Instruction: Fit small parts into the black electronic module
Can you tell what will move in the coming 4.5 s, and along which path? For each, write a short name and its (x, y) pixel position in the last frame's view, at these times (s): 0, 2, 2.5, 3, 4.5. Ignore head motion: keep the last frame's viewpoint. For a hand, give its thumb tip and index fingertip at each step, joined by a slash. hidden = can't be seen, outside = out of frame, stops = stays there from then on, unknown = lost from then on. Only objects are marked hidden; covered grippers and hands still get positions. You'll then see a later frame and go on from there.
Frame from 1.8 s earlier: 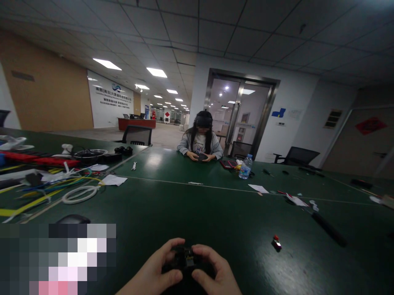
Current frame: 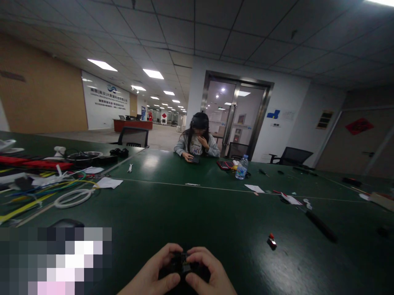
black electronic module: (183, 265) (187, 254) (188, 253) (184, 266) (178, 268)
small gray metal part: (187, 268) hidden hidden hidden (201, 253)
right hand: (187, 280)/(185, 265) (192, 264)/(193, 244) (192, 265)/(193, 244) (190, 274)/(188, 255) (203, 256)/(199, 249)

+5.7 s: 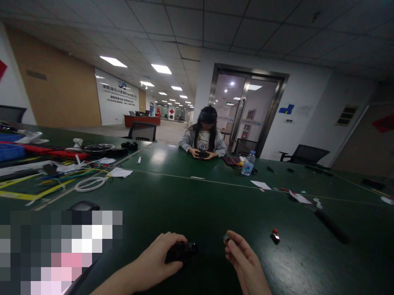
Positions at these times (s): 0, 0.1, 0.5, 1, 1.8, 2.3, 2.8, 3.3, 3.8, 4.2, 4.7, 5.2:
small gray metal part: (227, 239) (226, 239) (221, 235) (195, 247) (191, 251) (192, 247) (191, 249) (190, 250) (191, 253) (191, 253) (194, 251) (194, 251)
left hand: (178, 267)/(188, 245) (178, 268)/(188, 244) (181, 269)/(190, 244) (183, 263)/(190, 241) (182, 264)/(191, 244) (187, 257)/(190, 236) (181, 233)/(194, 239) (180, 231)/(197, 235) (184, 235)/(194, 243) (184, 233)/(197, 243) (186, 238)/(194, 245) (186, 235)/(196, 244)
right hand: (231, 240)/(226, 233) (231, 240)/(227, 234) (223, 238)/(220, 230) (196, 254)/(193, 243) (196, 266)/(191, 242) (198, 255)/(197, 239) (198, 257)/(195, 238) (197, 260)/(196, 243) (195, 263)/(190, 245) (195, 263)/(190, 248) (196, 259)/(191, 245) (195, 262)/(191, 247)

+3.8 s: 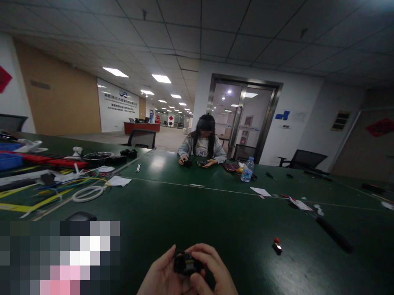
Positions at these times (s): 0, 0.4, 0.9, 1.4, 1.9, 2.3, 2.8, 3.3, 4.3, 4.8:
small gray metal part: (190, 266) (190, 267) (193, 264) (193, 264) (194, 262) (193, 262) (194, 263) (195, 261) (211, 242) (222, 238)
left hand: (182, 247)/(193, 255) (182, 244)/(196, 255) (185, 250)/(193, 257) (185, 247)/(195, 256) (184, 250)/(195, 256) (185, 252)/(197, 256) (186, 251)/(194, 256) (186, 252)/(195, 254) (183, 250)/(195, 247) (183, 248)/(194, 244)
right hand: (195, 278)/(190, 257) (194, 278)/(189, 261) (196, 273)/(190, 257) (195, 276)/(190, 260) (196, 273)/(191, 259) (196, 274)/(191, 258) (196, 273)/(191, 261) (195, 269)/(192, 257) (215, 243)/(210, 237) (227, 239)/(223, 233)

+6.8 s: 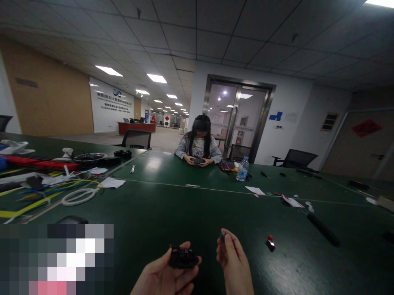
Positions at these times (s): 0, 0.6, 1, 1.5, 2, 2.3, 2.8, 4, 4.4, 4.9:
small gray metal part: (222, 237) (221, 235) (217, 234) (213, 235) (194, 256) (188, 266) (187, 266) (187, 259) stops
left hand: (179, 250)/(189, 244) (177, 250)/(188, 244) (177, 249)/(188, 244) (177, 249)/(189, 244) (179, 252)/(190, 250) (178, 253)/(189, 251) (177, 253)/(191, 248) (184, 270)/(187, 254) (185, 273)/(188, 256) (185, 273)/(188, 256)
right hand: (226, 234)/(221, 231) (225, 235)/(221, 231) (219, 237)/(217, 231) (214, 237)/(214, 231) (195, 262)/(191, 255) (189, 276)/(184, 264) (193, 281)/(182, 263) (196, 267)/(193, 248) (195, 267)/(191, 252) (195, 268)/(191, 253)

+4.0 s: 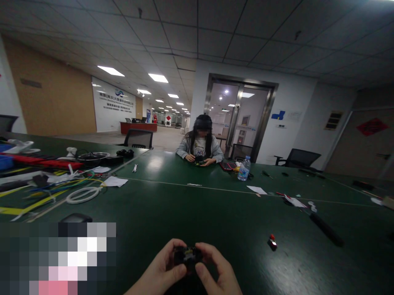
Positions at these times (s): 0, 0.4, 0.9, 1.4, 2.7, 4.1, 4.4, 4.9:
small gray metal part: (189, 256) (190, 258) (189, 258) (189, 257) (188, 261) (189, 261) (190, 261) (192, 265)
right hand: (198, 265)/(195, 246) (197, 265)/(193, 250) (197, 266)/(193, 251) (197, 266)/(194, 248) (195, 268)/(196, 244) (196, 269)/(194, 246) (193, 274)/(189, 254) (193, 273)/(189, 262)

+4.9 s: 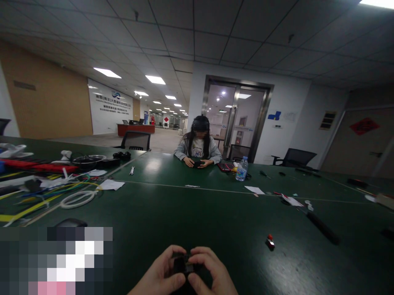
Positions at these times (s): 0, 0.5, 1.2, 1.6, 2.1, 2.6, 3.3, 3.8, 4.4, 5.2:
left hand: (183, 278)/(188, 256) (183, 278)/(188, 257) (185, 276)/(188, 256) (184, 276)/(188, 255) (183, 274)/(186, 256) (181, 272)/(187, 248) (182, 274)/(188, 252) (183, 274)/(187, 250) (181, 275)/(186, 248) (184, 278)/(187, 252)

